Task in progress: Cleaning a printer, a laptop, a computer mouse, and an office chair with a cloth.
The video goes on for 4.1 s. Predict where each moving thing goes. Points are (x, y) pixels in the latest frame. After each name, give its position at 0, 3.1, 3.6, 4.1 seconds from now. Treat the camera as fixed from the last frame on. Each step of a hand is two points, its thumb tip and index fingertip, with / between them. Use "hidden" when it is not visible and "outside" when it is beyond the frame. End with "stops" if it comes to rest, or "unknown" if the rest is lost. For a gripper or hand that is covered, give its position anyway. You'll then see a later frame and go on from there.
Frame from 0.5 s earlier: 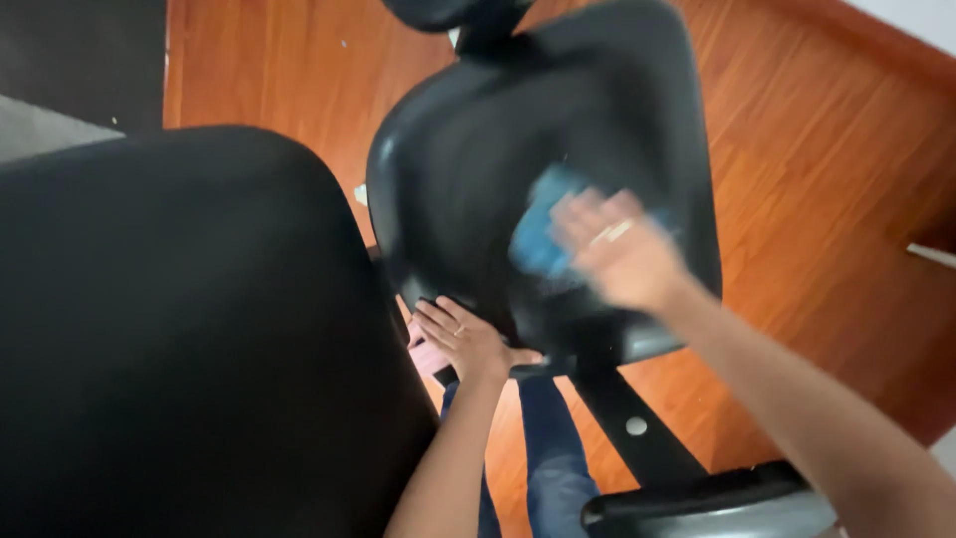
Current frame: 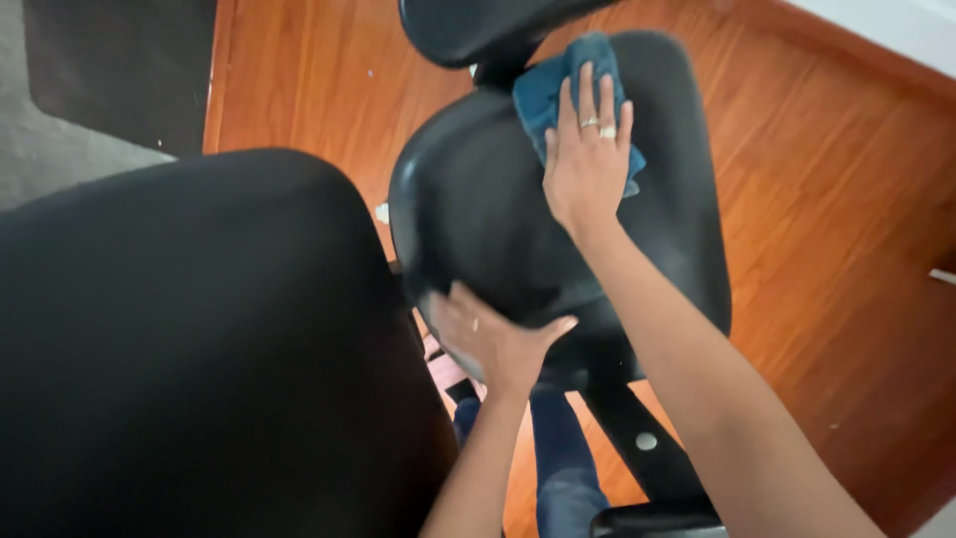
blue cleaning cloth: (571, 105) hidden (937, 99) (673, 163)
black office chair: (545, 217) (560, 243) (568, 261) (555, 242)
left hand: (572, 331)/(458, 275) (544, 283)/(513, 154) (550, 291)/(532, 152) (512, 302)/(396, 278)

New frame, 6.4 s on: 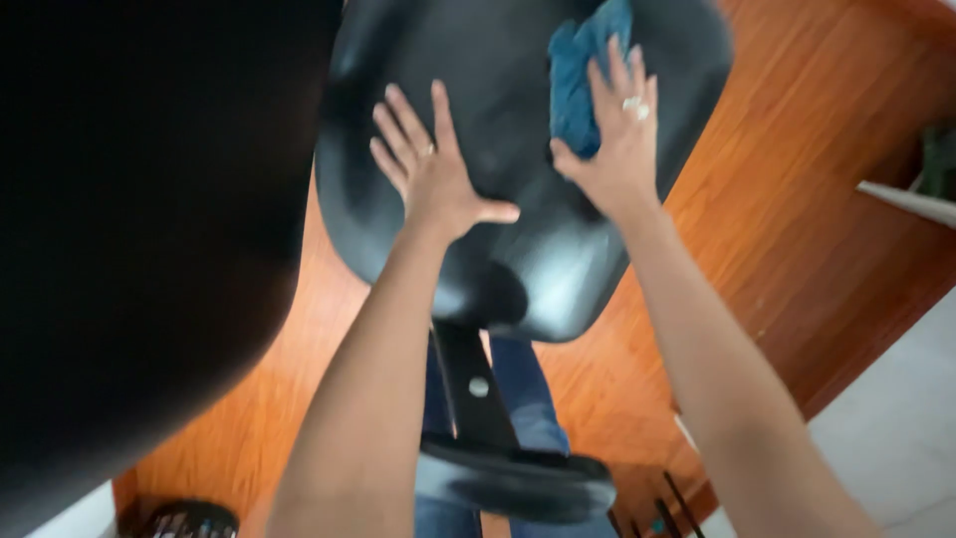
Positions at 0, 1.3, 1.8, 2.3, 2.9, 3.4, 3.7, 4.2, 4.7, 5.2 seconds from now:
blue cleaning cloth: (586, 82) (493, 307) (606, 485) (403, 524) (536, 502) (657, 529) (699, 462) outside (779, 493) (748, 423)
black office chair: (508, 149) (507, 192) (495, 291) (472, 350) (510, 353) (519, 308) (523, 309) (534, 297) (537, 309) (544, 297)
left hand: (514, 224)/(429, 96) (498, 216)/(445, 101) (432, 465)/(417, 416) (324, 443)/(387, 439) (434, 469)/(454, 465) (465, 440)/(475, 432) (496, 443)/(501, 422) (515, 434)/(518, 417) (538, 444)/(545, 429) (542, 430)/(555, 430)
right hand: (567, 145)/(591, 71) (453, 336)/(429, 317) (602, 525)/(599, 497) outside/(351, 511) outside/(527, 518) (680, 532)/(683, 513) (753, 442)/(741, 444) outside (728, 481)/(805, 469) (796, 411)/(788, 412)

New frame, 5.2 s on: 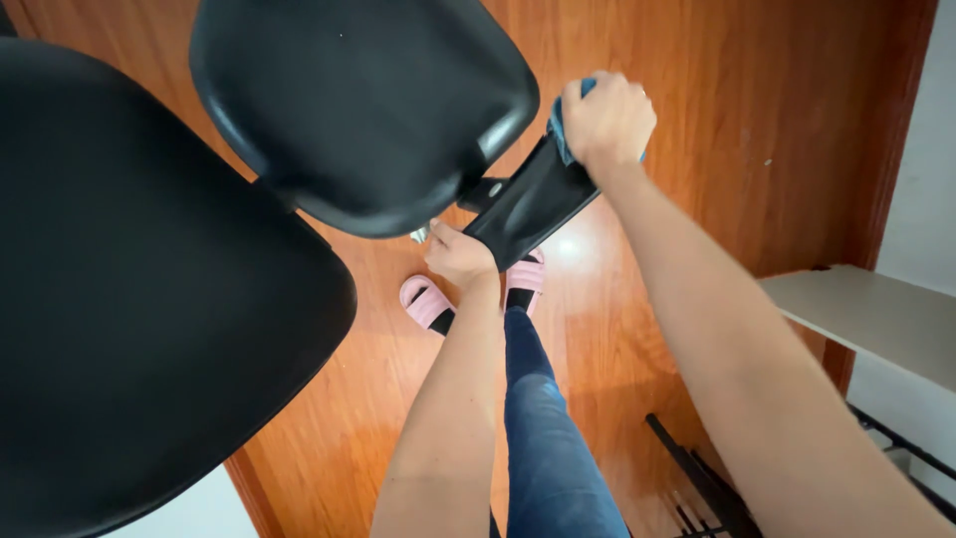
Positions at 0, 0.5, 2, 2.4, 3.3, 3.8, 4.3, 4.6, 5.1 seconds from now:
blue cleaning cloth: (568, 120) (622, 116) (548, 218) (583, 235) (663, 85) (595, 120) (613, 119) (632, 220) (567, 167)
black office chair: (361, 105) (367, 116) (377, 132) (384, 133) (374, 114) (366, 122) (375, 129) (366, 127) (345, 104)
left hand: (432, 219)/(459, 228) (432, 222)/(462, 232) (436, 214)/(467, 224) (492, 209)/(468, 190) (538, 246)/(504, 160) (536, 238)/(503, 155) (533, 257)/(495, 172) (501, 281)/(480, 202) (361, 327)/(355, 266)
right hand: (580, 80)/(594, 94) (588, 125)/(626, 102) (549, 206)/(530, 220) (622, 230)/(592, 212) (645, 80)/(635, 82) (560, 139)/(636, 60) (631, 73)/(619, 78) (652, 191)/(645, 186) (572, 162)/(578, 143)

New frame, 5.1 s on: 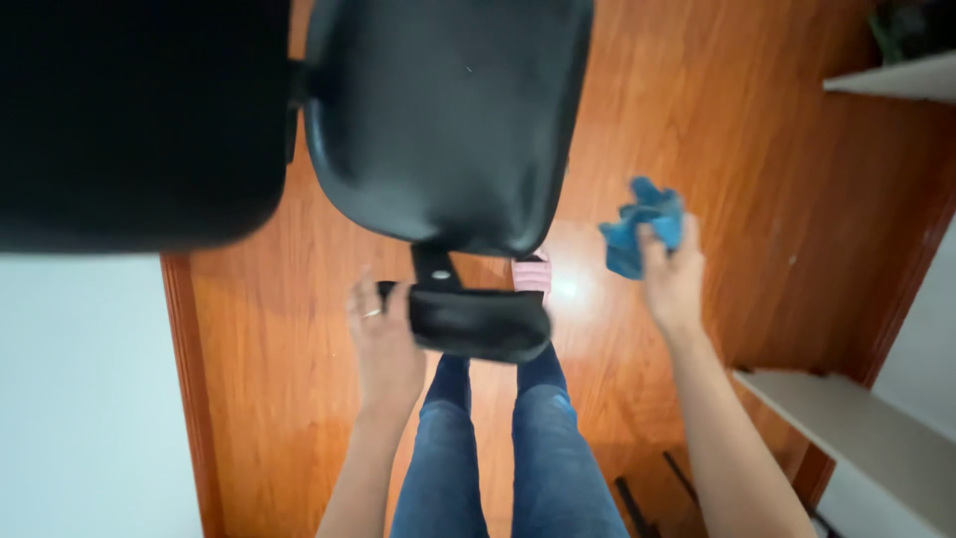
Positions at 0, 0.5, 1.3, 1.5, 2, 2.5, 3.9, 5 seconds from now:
blue cleaning cloth: (639, 229) (512, 120) (447, 1) outside outside (310, 82) (313, 4) outside
black office chair: (445, 117) (418, 79) (417, 78) (422, 73) (437, 81) (443, 77) (436, 67) (433, 68)
left hand: (400, 336)/(411, 275) (449, 225)/(393, 202) (447, 209)/(357, 164) (449, 208)/(361, 167) (452, 209)/(362, 167) (448, 212)/(361, 167) (425, 115)/(336, 38) (422, 123)/(344, 34)
right hand: (647, 226)/(655, 208) (526, 143)/(514, 94) outside outside (452, 18)/outside (302, 115)/(276, 89) (306, 7)/(304, 1) outside

